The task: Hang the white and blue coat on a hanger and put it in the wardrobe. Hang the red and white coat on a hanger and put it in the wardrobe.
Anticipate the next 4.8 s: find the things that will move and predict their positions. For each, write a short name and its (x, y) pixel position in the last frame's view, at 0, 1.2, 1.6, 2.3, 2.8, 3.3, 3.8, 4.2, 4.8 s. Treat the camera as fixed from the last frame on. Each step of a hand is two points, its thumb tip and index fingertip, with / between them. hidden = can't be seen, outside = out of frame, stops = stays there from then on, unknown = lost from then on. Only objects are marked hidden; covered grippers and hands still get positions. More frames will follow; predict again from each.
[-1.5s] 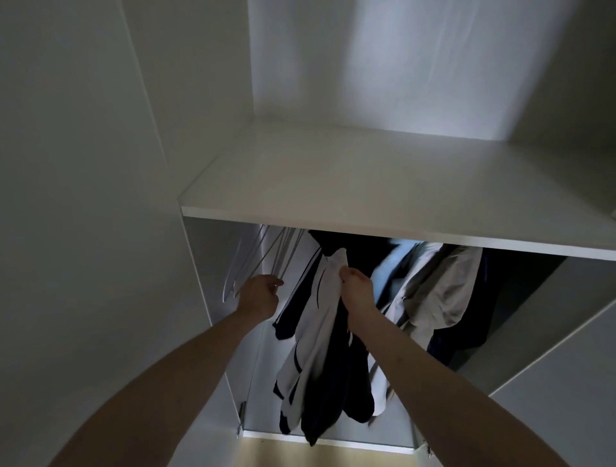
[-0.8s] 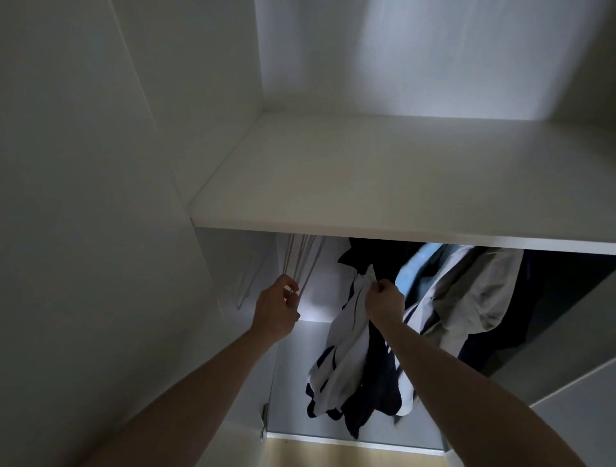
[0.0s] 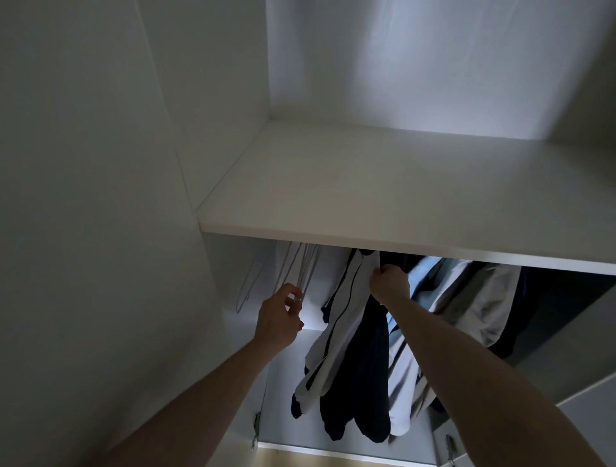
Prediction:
white and navy coat: (348, 342) (350, 355) (350, 355) (350, 355) (350, 355) hidden hidden hidden hidden
white wire hanger: hidden (322, 291) (342, 309) outside outside hidden hidden hidden hidden
bunch of wire hangers: (296, 270) (294, 273) (299, 273) (311, 281) hidden hidden hidden hidden hidden
left hand: (296, 301)/(304, 300) (295, 300)/(296, 301) (295, 299)/(292, 293) (337, 378)/(332, 341) outside unknown
right hand: (379, 271)/(375, 282) (331, 281)/(324, 280) (345, 306)/(338, 310) outside unknown

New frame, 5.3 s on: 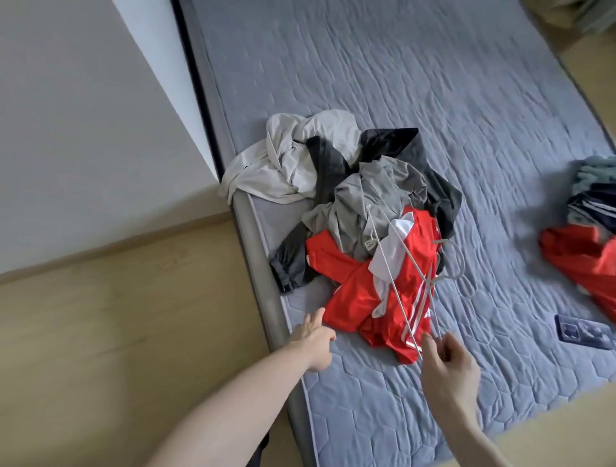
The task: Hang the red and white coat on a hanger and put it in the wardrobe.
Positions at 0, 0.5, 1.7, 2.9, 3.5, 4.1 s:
red and white coat: (383, 281) (384, 284) (379, 463) outside hidden hidden
white wire hanger: (412, 279) (433, 299) (472, 390) outside hidden hidden
left hand: (324, 349)/(335, 337) (353, 330)/(353, 324) outside outside unknown
right hand: (426, 340)/(444, 363) (437, 362)/(454, 376) outside outside unknown

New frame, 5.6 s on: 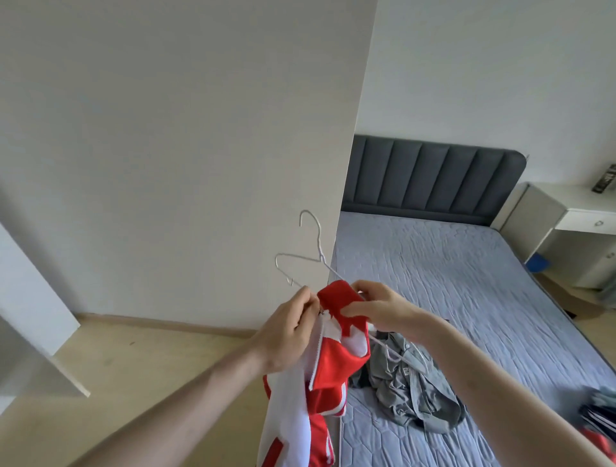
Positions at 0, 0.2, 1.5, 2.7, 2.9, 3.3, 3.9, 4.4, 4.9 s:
red and white coat: (310, 380) (308, 382) (338, 356) (341, 389) (341, 387) (329, 403) (328, 386) (294, 344) (257, 323)
white wire hanger: (321, 272) (324, 269) (377, 244) (316, 264) (316, 263) (302, 284) (306, 243) (378, 252) (380, 264)
left hand: (316, 302)/(314, 317) (323, 303)/(319, 319) (310, 312)/(308, 328) (309, 325)/(308, 339) (312, 329)/(310, 341) (297, 330)/(293, 340) (345, 323)/(331, 317) (284, 261)/(265, 271) (241, 225)/(238, 237)
right hand: (342, 311)/(344, 304) (336, 309)/(340, 301) (368, 294)/(382, 288) (337, 316)/(363, 306) (336, 317)/(355, 314) (341, 321)/(361, 313) (331, 291)/(359, 281) (416, 271)/(398, 278) (425, 271)/(406, 275)

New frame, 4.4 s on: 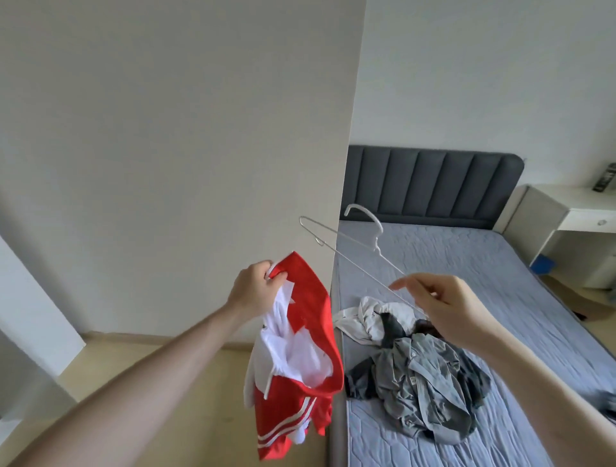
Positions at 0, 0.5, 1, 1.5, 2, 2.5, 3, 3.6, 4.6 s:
red and white coat: (294, 356) (257, 335) (261, 315) (286, 311) (283, 317) (282, 306) (267, 295) (274, 301) (296, 300)
white wire hanger: (371, 262) (372, 273) (362, 268) (330, 276) (355, 265) (346, 223) (357, 208) (299, 190) (278, 181)
left hand: (281, 273)/(263, 284) (239, 240)/(235, 251) (234, 208)/(227, 220) (276, 184)/(263, 199) (308, 227)/(338, 219) (275, 177)/(253, 173) (274, 159)/(249, 153) (228, 175)/(196, 184) (228, 190)/(218, 193)
right hand: (409, 279)/(391, 287) (417, 279)/(398, 284) (402, 266)/(386, 273) (365, 275)/(356, 296) (375, 269)/(370, 298) (432, 294)/(419, 304) (311, 278)/(315, 294) (380, 259)/(384, 245) (428, 214)/(444, 203)

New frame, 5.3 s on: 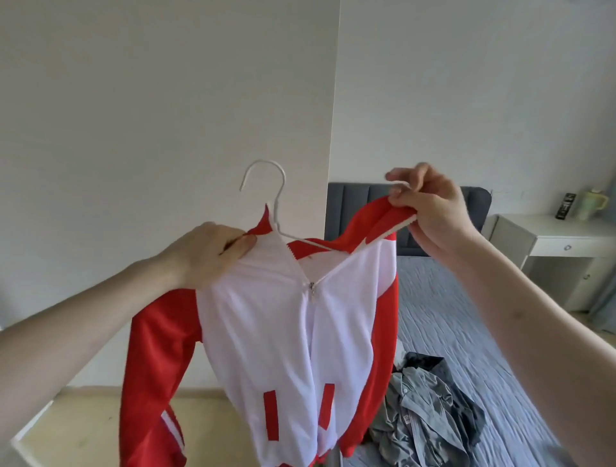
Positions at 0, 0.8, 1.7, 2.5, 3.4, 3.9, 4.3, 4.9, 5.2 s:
red and white coat: (289, 337) (277, 353) (291, 347) (318, 369) (184, 452) outside outside outside outside
white wire hanger: (279, 246) (301, 252) (320, 251) (305, 281) (136, 399) outside outside outside hidden
left hand: (254, 237)/(222, 257) (276, 237)/(241, 250) (309, 316)/(308, 323) (283, 296)/(283, 309) (68, 437)/(72, 437) outside outside outside outside
right hand: (393, 210)/(415, 197) (311, 292)/(320, 256) (326, 261)/(323, 264) (322, 285)/(331, 288) (171, 395)/(161, 379) outside outside outside outside

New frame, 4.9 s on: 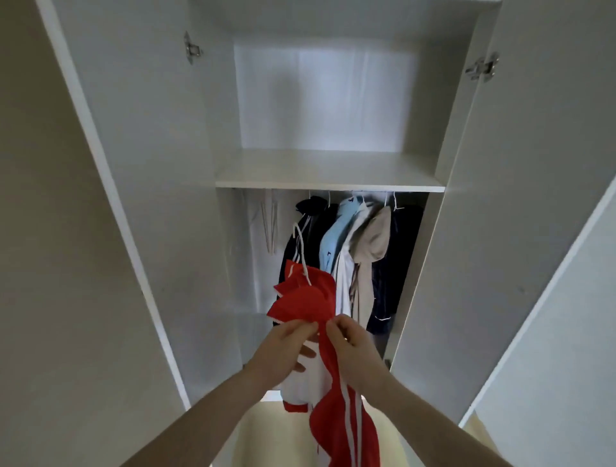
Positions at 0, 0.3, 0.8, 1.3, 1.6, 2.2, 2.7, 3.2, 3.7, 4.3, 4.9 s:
white and navy coat: (304, 239) (304, 239) (304, 239) (306, 278) (310, 281) (319, 273) (319, 283) (319, 287) (322, 290) (312, 301) (312, 301)
red and white coat: (320, 361) (295, 333) (251, 320) (245, 322) (254, 315) (287, 297) (290, 272) (294, 274) (296, 278) (290, 284) (290, 284)
white wire hanger: (307, 284) (285, 254) (259, 248) (261, 248) (268, 240) (293, 229) (296, 211) hidden hidden hidden hidden
left hand: (316, 321)/(322, 333) (297, 277)/(296, 289) (250, 266)/(247, 277) (246, 266)/(243, 273) (251, 259)/(249, 265) (287, 243)/(287, 248) (295, 222)/(296, 227) (301, 216)/(303, 218) (304, 221)/(304, 229) (271, 241)/(268, 234) (265, 238)/(271, 240)
right hand: (329, 323)/(322, 336) (290, 294)/(288, 293) (302, 264)/(290, 259) (295, 253)/(287, 232) (308, 245)/(305, 246) (322, 240)/(322, 242) (322, 241)/(322, 245) (322, 242)/(316, 246) (318, 243)/(312, 244) (293, 238)/(288, 236) (273, 233)/(272, 237)

